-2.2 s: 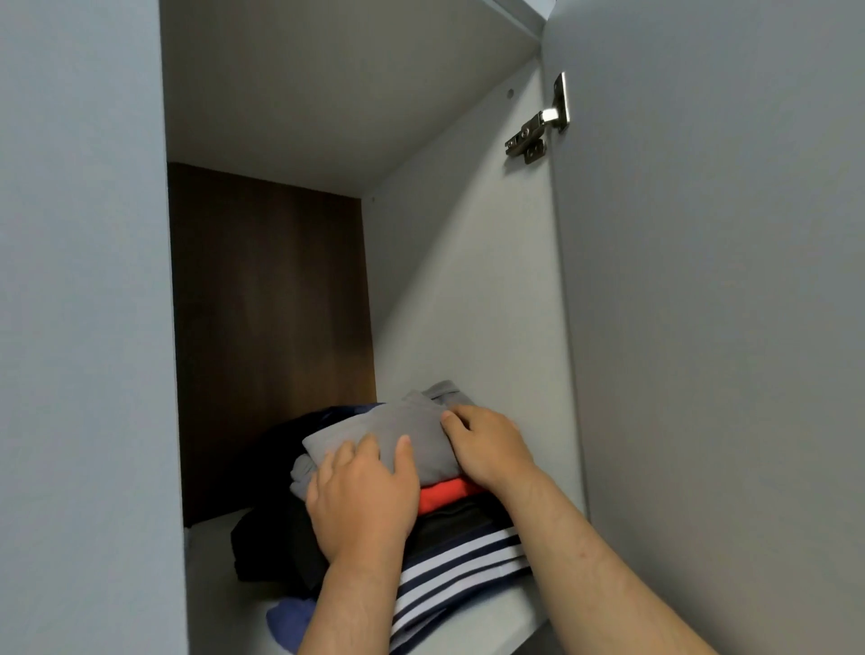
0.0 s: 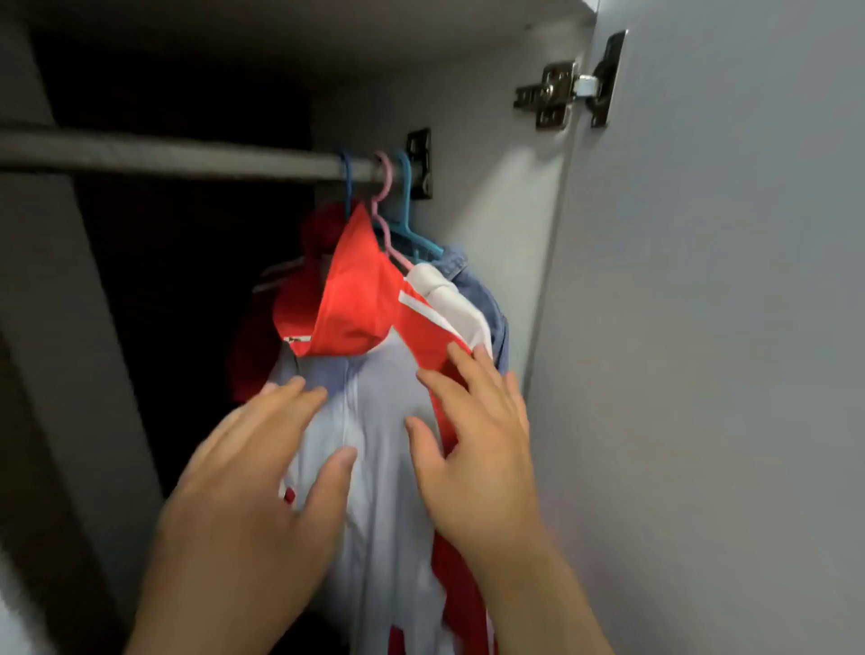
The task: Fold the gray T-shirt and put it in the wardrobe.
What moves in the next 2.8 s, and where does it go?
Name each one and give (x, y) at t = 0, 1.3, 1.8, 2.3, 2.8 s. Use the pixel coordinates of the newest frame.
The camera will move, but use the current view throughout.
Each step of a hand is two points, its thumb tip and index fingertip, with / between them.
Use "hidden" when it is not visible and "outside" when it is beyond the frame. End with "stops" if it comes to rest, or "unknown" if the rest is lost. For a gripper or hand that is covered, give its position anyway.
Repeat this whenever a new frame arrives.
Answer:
white wardrobe door with long black handle: (703, 351) outside hidden outside (479, 610)
left hand: (349, 446)/(327, 392) outside outside outside outside

